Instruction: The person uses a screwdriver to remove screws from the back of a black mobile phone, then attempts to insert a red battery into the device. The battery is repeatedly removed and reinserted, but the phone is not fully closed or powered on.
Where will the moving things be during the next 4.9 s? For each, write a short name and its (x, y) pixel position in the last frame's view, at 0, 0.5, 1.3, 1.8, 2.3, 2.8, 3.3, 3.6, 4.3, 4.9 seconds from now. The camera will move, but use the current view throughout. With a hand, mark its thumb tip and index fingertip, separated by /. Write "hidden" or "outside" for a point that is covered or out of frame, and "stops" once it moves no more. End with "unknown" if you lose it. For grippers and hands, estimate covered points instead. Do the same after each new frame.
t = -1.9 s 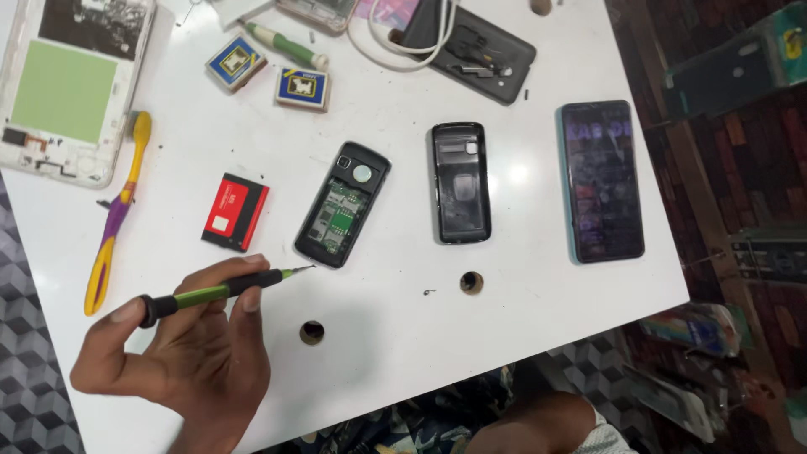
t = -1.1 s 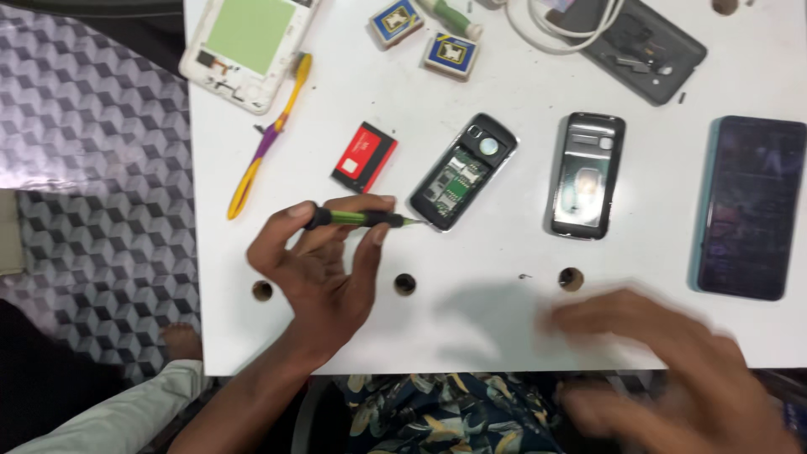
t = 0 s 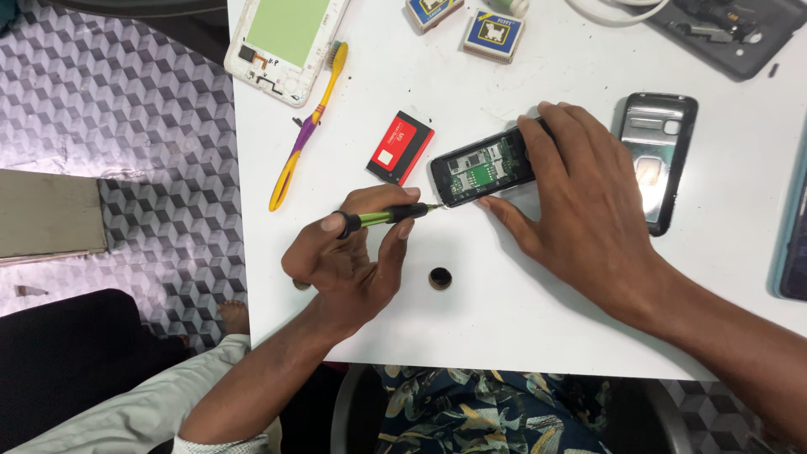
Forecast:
green and black screwdriver: (382, 217) (379, 214) (388, 215) (390, 213) (401, 205) (418, 174) (416, 186) (410, 189) (425, 192) (411, 202)
left hand: (408, 221)/(351, 217) (400, 217)/(351, 218) (408, 218)/(362, 210) (412, 220)/(373, 202) (420, 211)/(396, 195) (436, 191)/(412, 161) (426, 204)/(407, 183) (435, 199)/(411, 186) (446, 213)/(428, 198) (424, 208)/(407, 195)
right hand: (489, 210)/(527, 123) (502, 204)/(530, 123) (503, 204)/(532, 122) (501, 204)/(529, 122) (501, 201)/(530, 123) (505, 203)/(527, 128) stops

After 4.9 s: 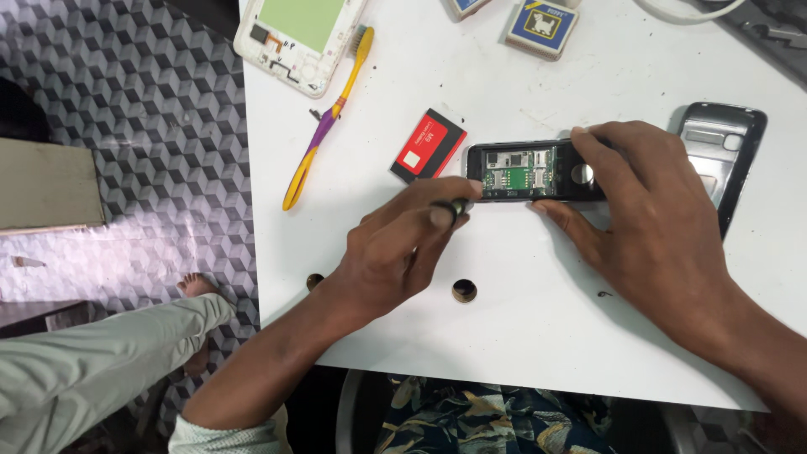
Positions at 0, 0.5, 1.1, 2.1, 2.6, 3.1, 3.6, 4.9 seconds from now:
green and black screwdriver: (451, 208) (458, 200) (464, 192) (457, 192) (453, 200) (461, 203) (462, 195) (472, 204)
left hand: (463, 215)/(448, 202) (463, 217)/(458, 207) (481, 220)/(464, 200) (478, 218)/(459, 197) (456, 213)/(455, 179) (481, 210)/(470, 187) (473, 218)/(471, 169) (485, 218)/(491, 197)

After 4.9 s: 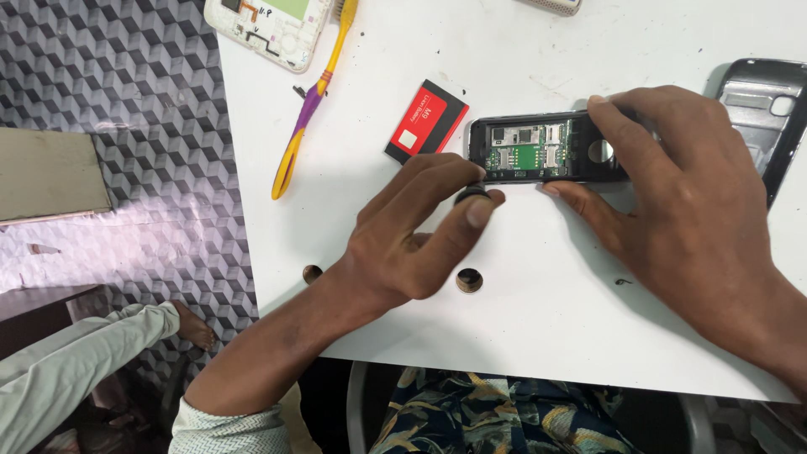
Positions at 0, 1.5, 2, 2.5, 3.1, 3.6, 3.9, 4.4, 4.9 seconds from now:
green and black screwdriver: (474, 193) (460, 229) outside outside outside outside (738, 185) (509, 135) (499, 126)
black phone with exposed circuit board: (547, 148) (629, 181) (629, 181) (629, 181) (629, 181) (629, 181) (629, 181) (585, 183) (573, 191)
left hand: (489, 207)/(495, 187) (489, 222)/(439, 217) (780, 268)/outside (768, 258)/outside (765, 261)/outside (779, 254)/outside (714, 203)/(730, 161) (530, 156)/(437, 110) (521, 144)/(417, 109)

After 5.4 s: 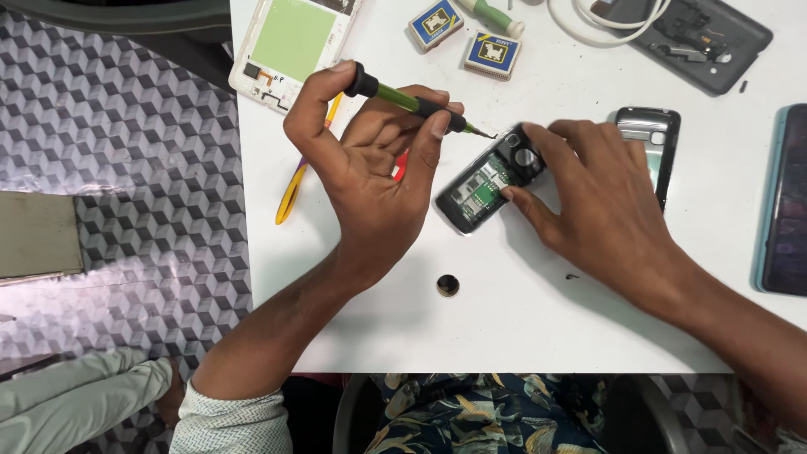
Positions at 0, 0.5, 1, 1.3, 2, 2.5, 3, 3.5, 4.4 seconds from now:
green and black screwdriver: (414, 103) (421, 107) (425, 112) (403, 153) (415, 171) (422, 169) (425, 172) (428, 171) (459, 222)
black phone with exposed circuit board: (493, 179) (520, 208) (524, 223) (527, 205) stops
left hand: (438, 123)/(361, 88) (443, 128)/(369, 88) (445, 128)/(372, 73) (424, 168)/(360, 106) (433, 185)/(377, 135) (439, 186)/(389, 138) (440, 189)/(391, 142) (442, 186)/(393, 140) (470, 240)/(457, 214)
right hand: (510, 198)/(532, 124) (509, 243)/(567, 170) (543, 264)/(526, 192) (553, 245)/(536, 175) (560, 243)/(536, 175) (561, 242)/(541, 175) (566, 242)/(546, 177) stops

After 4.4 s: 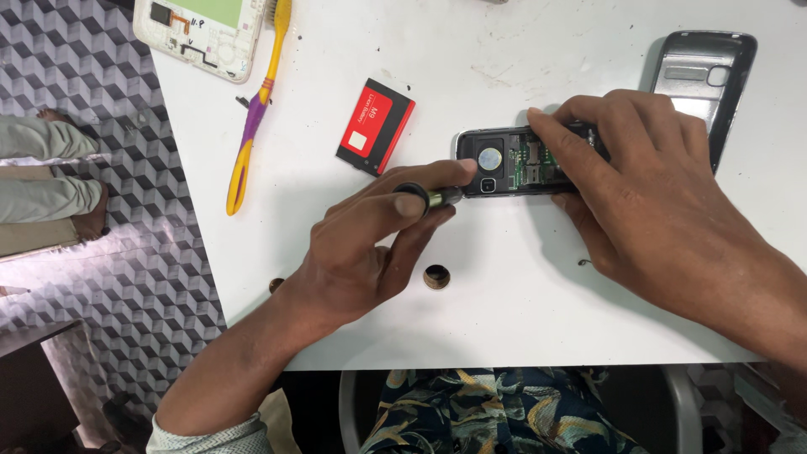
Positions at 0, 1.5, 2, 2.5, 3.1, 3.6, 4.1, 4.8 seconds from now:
green and black screwdriver: (432, 199) (463, 189) (435, 176) (451, 189) (456, 191) (459, 196) (470, 227) (466, 200)
left hand: (448, 217)/(428, 193) (460, 234)/(479, 185) (467, 216)/(438, 153) (477, 230)/(464, 196) (468, 225)/(468, 194) (472, 227)/(474, 199) (481, 234)/(495, 219) (475, 208)/(497, 202)
right hand: (572, 205)/(550, 118) (562, 203)/(539, 119) (563, 202)/(539, 117) (560, 202)/(541, 118) stops

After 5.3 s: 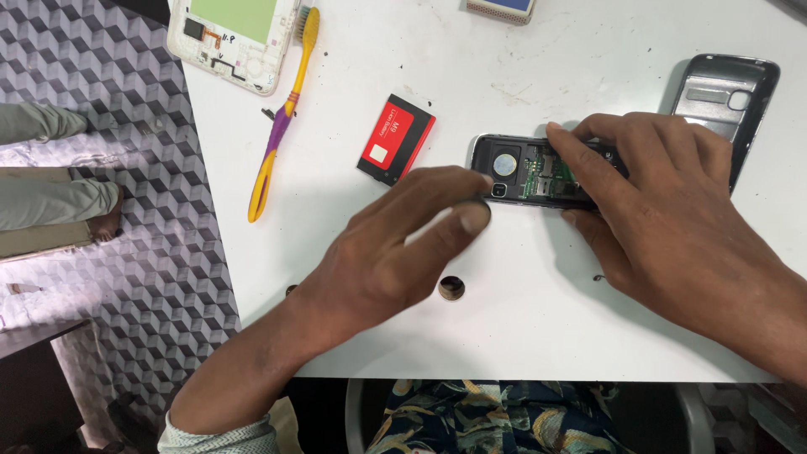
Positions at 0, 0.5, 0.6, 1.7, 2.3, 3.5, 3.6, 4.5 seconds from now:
green and black screwdriver: (478, 204) (485, 222) (478, 213) (487, 220) (476, 211) (476, 209) (481, 215) (467, 213)
left hand: (482, 244)/(491, 208) (478, 222)/(496, 232) (481, 232)/(495, 214) (495, 221)/(515, 217) (507, 223)/(510, 204) (508, 210)/(491, 203) (495, 219)/(487, 223) (465, 235)/(463, 201)

